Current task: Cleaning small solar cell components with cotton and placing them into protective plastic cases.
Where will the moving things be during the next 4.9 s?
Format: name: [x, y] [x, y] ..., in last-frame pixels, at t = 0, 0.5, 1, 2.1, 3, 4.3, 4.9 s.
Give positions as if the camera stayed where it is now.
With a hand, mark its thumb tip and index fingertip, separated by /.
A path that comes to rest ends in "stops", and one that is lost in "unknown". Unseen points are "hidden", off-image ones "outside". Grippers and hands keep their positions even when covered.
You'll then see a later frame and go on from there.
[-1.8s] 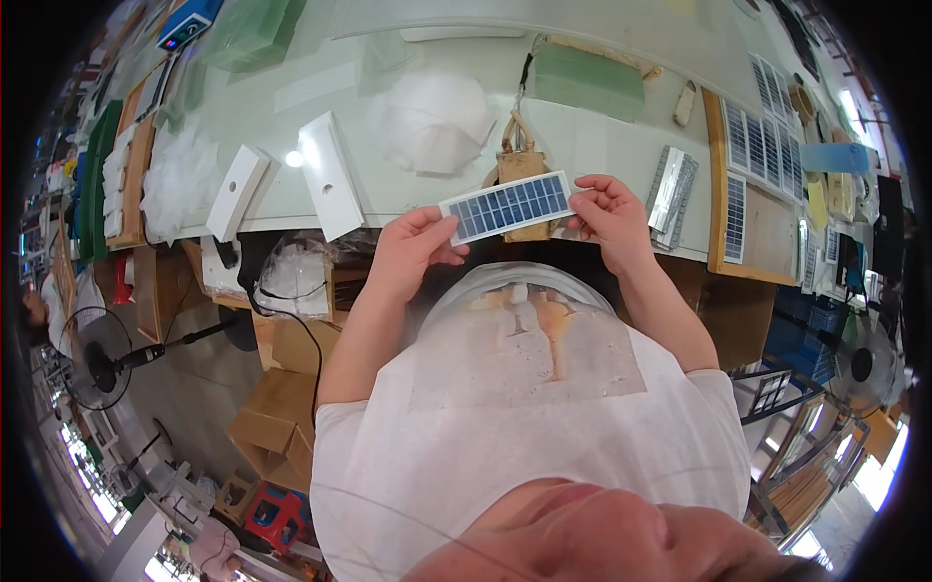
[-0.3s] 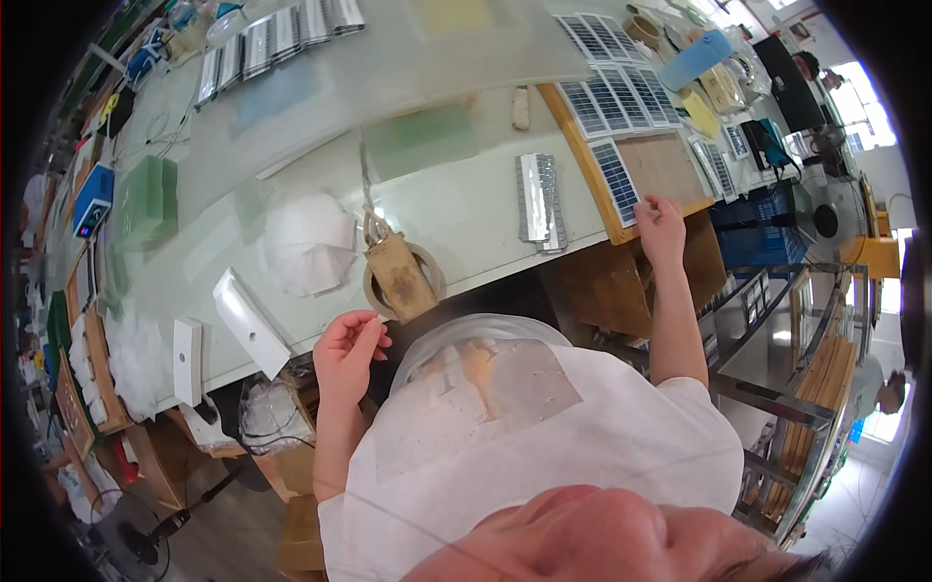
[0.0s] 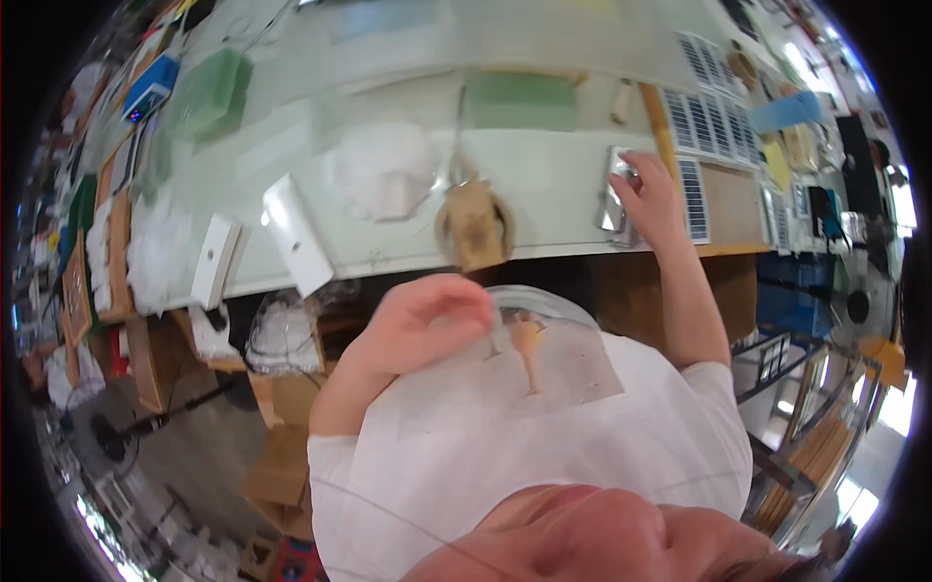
translucent film sheet: hidden hidden hidden [291, 200] [470, 219] stops
clear glass plate: hidden [567, 81] [501, 260] [505, 255] [473, 223] stops
left hand: [474, 331]/[487, 301] [486, 488]/[531, 507] [387, 182]/[384, 168] [277, 150]/[275, 154] [443, 199]/[441, 190] [450, 209]/[422, 179] [497, 285]/[504, 264]
right hand: [615, 180]/[625, 163] [567, 101]/[567, 91] [526, 235]/[522, 217] [536, 249]/[537, 237] [498, 254]/[497, 211] [513, 244]/[517, 210] [620, 181]/[633, 142]

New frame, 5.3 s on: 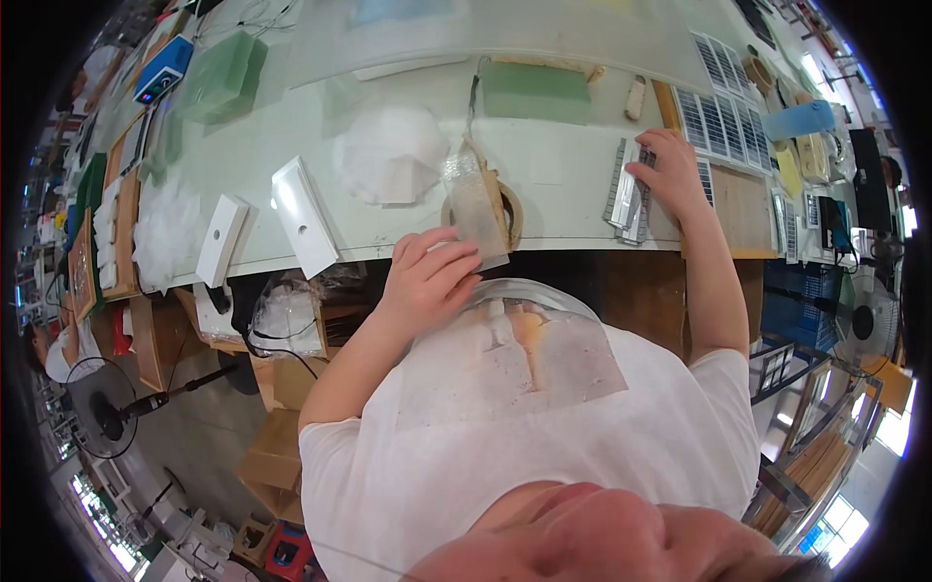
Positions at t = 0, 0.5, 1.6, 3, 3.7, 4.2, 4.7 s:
solar cell strip, silver back and blue front: [625, 183] [501, 220] [473, 210] stops
white backing sheet with hole: [304, 217] [304, 217] [304, 217] [304, 217] [304, 217] [299, 214] [373, 172]
left hand: [470, 276]/[477, 262] [468, 278]/[468, 271] [467, 276]/[471, 265] [465, 277]/[475, 266] [466, 280]/[469, 270] [320, 270]/[311, 258] [411, 247]/[408, 239]
right hand: [636, 166]/[642, 142] [507, 182]/[502, 164] [467, 167]/[467, 157] [488, 166]/[479, 158] [497, 160]/[486, 151] [531, 155]/[523, 146] [494, 218]/[473, 215]

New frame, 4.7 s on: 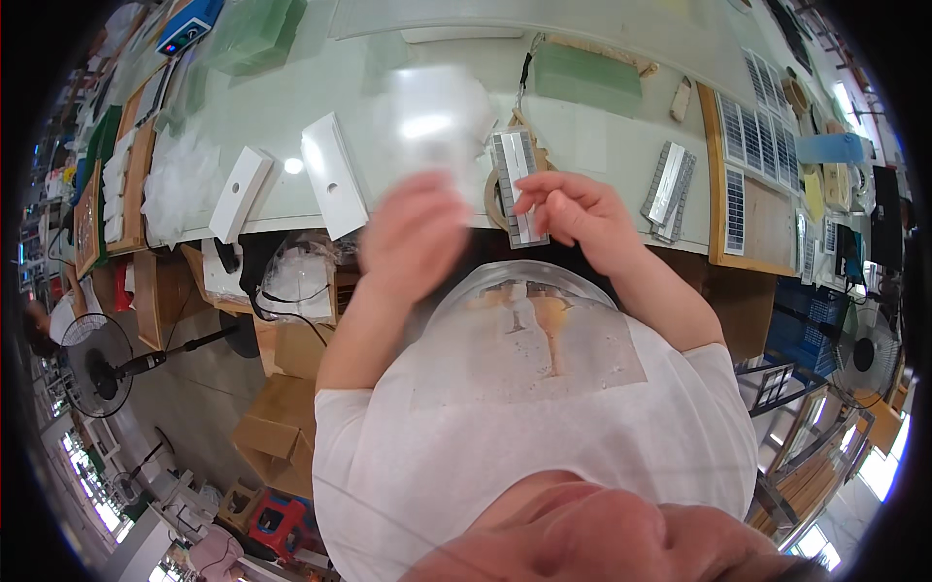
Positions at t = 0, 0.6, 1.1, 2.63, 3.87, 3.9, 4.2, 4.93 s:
solar cell strip, silver back and blue front: [518, 188] hidden hidden [515, 196] [731, 210] [730, 211] [730, 210] [623, 238]
white backing sheet with hole: [433, 131] [521, 185] [520, 185] hidden hidden hidden hidden [626, 207]
left hand: [458, 217]/[458, 207] [509, 183]/[490, 189] [508, 188]/[489, 192] [457, 206]/[455, 205] [472, 232]/[471, 217] [469, 233]/[468, 218] [477, 230]/[476, 216] [532, 214]/[540, 198]
right hand: [546, 197]/[523, 192] [547, 233]/[555, 209] [545, 236]/[559, 222] [580, 194]/[581, 168] [742, 231]/[750, 237] [735, 233]/[744, 240] [730, 239]/[735, 249] [668, 257]/[669, 242]

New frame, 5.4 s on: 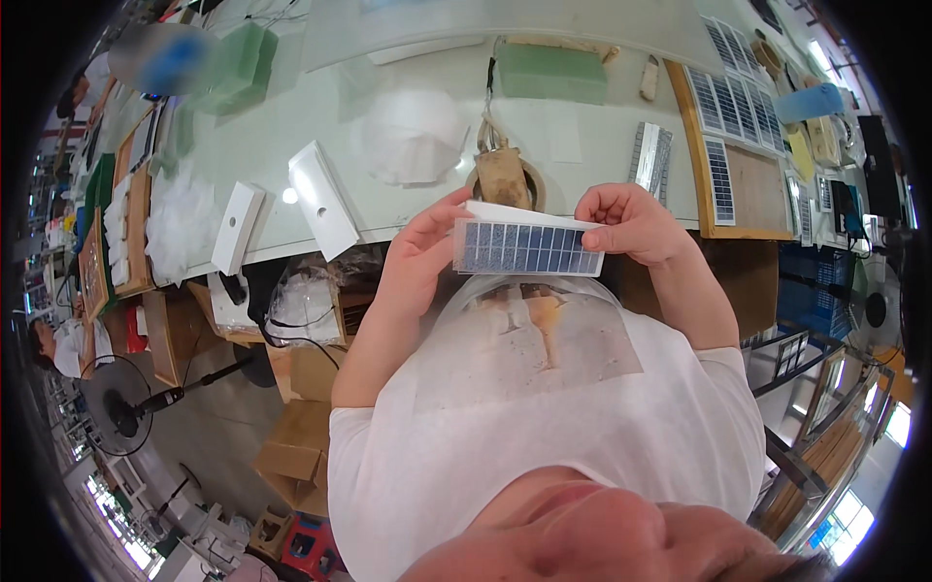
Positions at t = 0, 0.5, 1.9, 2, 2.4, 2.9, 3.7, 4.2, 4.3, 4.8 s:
solar cell strip, silver back and blue front: [529, 247] [523, 242] [517, 235] [519, 237] [518, 235] [519, 240] [511, 230] [506, 222] stops
left hand: [459, 234]/[468, 216] [455, 243]/[471, 241] [447, 245]/[454, 230] [447, 247]/[454, 231] [451, 247]/[457, 229] [452, 247]/[461, 234] [449, 243]/[455, 229] stops
right hand: [586, 244]/[581, 226] [575, 230]/[572, 217] [586, 207]/[572, 204] [586, 210]/[572, 206] [603, 214]/[595, 209] [604, 215]/[584, 223] [596, 211]/[589, 193] [579, 208]/[574, 199] [579, 207]/[574, 200] [574, 207]/[567, 205]

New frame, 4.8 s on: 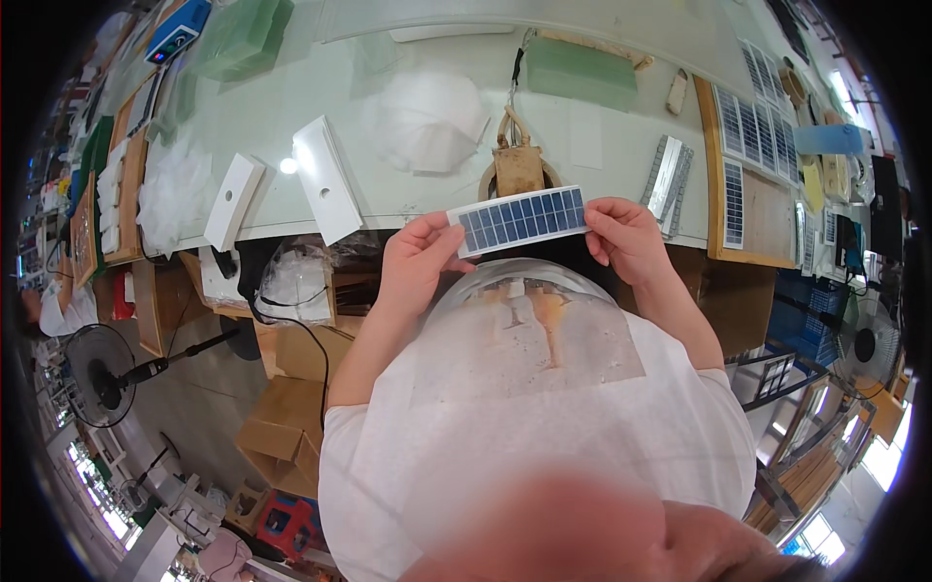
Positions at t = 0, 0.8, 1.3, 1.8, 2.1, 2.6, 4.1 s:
solar cell strip, silver back and blue front: [520, 220] [530, 195] [561, 209] [740, 207] [741, 199] [741, 210] [741, 210]
left hand: [456, 229]/[462, 216] [477, 199]/[466, 206] [484, 196]/[465, 203] [475, 219]/[462, 225] [468, 227]/[454, 232] [459, 238]/[446, 244] [386, 123]/[394, 123]
right hand: [589, 214]/[581, 211] [592, 191]/[599, 180] [598, 213]/[594, 203] [744, 243]/[744, 239] [735, 228]/[743, 225] [623, 114]/[634, 90] [510, 188]/[508, 150]

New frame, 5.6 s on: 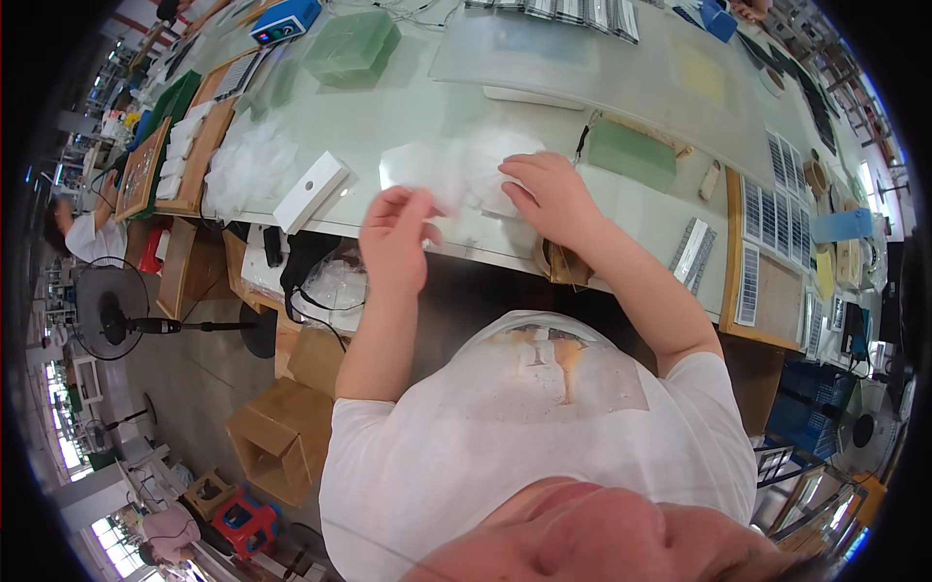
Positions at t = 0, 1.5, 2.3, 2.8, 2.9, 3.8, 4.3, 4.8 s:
translucent film sheet: [431, 182] [455, 182] [570, 244] stops
clear glass plate: [502, 196] [653, 233] [572, 247] stops
left hand: [421, 194]/[415, 196] [449, 186]/[442, 183] [548, 209]/[551, 211] [547, 208]/[534, 207] [548, 208]/[534, 207] [538, 207]/[520, 190] [549, 209]/[539, 188] [549, 305]/[555, 286]
right hand: [508, 197]/[502, 175] [655, 220]/[656, 206] [588, 267]/[585, 241] [588, 269]/[599, 256] [589, 271]/[599, 257] [674, 245]/[692, 216] [689, 248]/[705, 217] [703, 225]/[707, 214]

